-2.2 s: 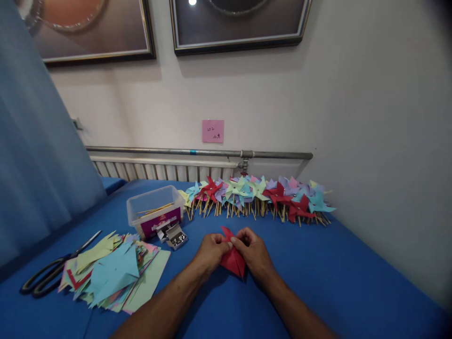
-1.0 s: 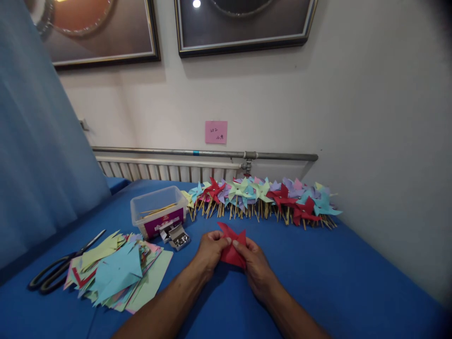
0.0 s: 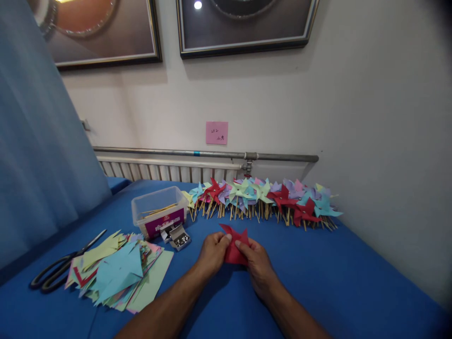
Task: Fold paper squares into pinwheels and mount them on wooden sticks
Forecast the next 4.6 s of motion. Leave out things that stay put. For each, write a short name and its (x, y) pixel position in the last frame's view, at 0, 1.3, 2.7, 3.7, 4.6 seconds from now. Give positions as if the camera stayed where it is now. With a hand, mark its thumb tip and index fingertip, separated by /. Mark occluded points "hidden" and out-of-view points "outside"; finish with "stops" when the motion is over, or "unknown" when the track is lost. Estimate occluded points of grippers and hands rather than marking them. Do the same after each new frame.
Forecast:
left hand: (233, 233)/(227, 245) (234, 236)/(230, 243) (229, 237)/(227, 245) (234, 235)/(226, 247) (225, 239)/(225, 243)
right hand: (234, 239)/(232, 241) (239, 236)/(240, 229) (241, 234)/(235, 228) (248, 228)/(242, 235) (239, 238)/(242, 236)

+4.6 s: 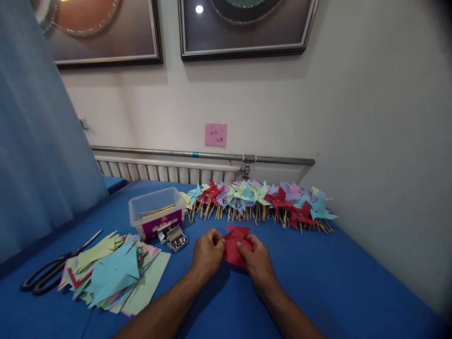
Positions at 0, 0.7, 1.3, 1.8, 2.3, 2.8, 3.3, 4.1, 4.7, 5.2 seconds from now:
red paper pinwheel: (237, 247) (239, 247) (234, 249) (232, 251) (234, 251) (230, 253) (229, 254) (230, 254) (230, 254) (225, 245)
left hand: (222, 241)/(222, 245) (227, 246)/(230, 250) (234, 242)/(226, 246) (231, 243)/(224, 245) (228, 244)/(224, 246) (228, 247)/(225, 247) (228, 247)/(224, 247) (230, 244)/(224, 246) (235, 248)/(227, 248) (225, 239)/(217, 240)
right hand: (236, 240)/(239, 238) (236, 239)/(241, 240) (232, 242)/(237, 243) (232, 241)/(237, 245) (249, 231)/(237, 235) (233, 240)/(236, 238) (230, 244)/(232, 236) (232, 240)/(235, 238) (231, 241)/(235, 238) (234, 240)/(233, 228)

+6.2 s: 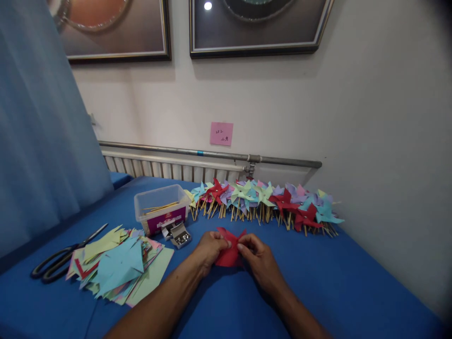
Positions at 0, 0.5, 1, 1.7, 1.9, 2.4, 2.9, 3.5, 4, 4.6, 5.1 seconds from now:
red paper pinwheel: (230, 249) (231, 251) (230, 251) (233, 250) (233, 251) (233, 255) (228, 242) stops
left hand: (232, 246)/(225, 243) (235, 245)/(223, 243) (237, 244)/(225, 244) (238, 244)/(228, 244) (238, 245)/(230, 245) (242, 250)/(240, 248) (230, 236)/(228, 235) (229, 233)/(227, 235) (235, 236)/(233, 236) (237, 241)/(232, 240) (235, 237)/(231, 237)
right hand: (238, 244)/(238, 247) (237, 242)/(238, 248) (235, 244)/(235, 249) (235, 240)/(242, 227) (235, 243)/(242, 225) (236, 247)/(238, 226) (243, 239)/(243, 226) (233, 249)/(228, 247) (237, 240)/(240, 251) stops

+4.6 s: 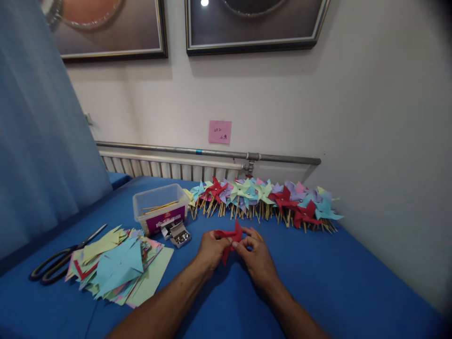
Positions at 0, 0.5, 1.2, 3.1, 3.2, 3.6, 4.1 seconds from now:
red paper pinwheel: (232, 239) (229, 238) (233, 239) (240, 242) (248, 236) (249, 234) (244, 237)
left hand: (236, 239)/(232, 239) (234, 235)/(230, 235) (236, 239)/(234, 237) (231, 239)/(227, 245) (211, 229)/(209, 234) (180, 236)/(179, 235) (183, 236)/(180, 234)
right hand: (234, 240)/(238, 252) (235, 239)/(236, 249) (238, 234)/(237, 235) (238, 240)/(238, 238) (245, 234)/(248, 236) (247, 232)/(253, 236) (242, 236)/(246, 237)

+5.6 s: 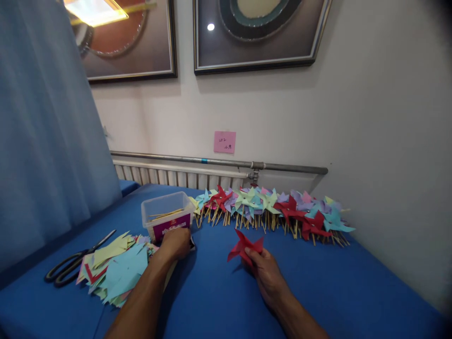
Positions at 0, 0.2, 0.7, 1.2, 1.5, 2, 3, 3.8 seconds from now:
left hand: (187, 243)/(187, 243) (186, 240)/(187, 243) (186, 236)/(186, 241) (183, 241)/(187, 244) (192, 240)/(196, 243) (228, 248)/(231, 252) (234, 251)/(234, 255) (235, 251)/(233, 253)
right hand: (243, 245)/(246, 246) (243, 245)/(246, 245) (243, 245)/(246, 246) (243, 246)/(245, 247) (243, 246)/(245, 245) (242, 247)/(241, 244) (236, 249)/(236, 247) (235, 250)/(236, 248)

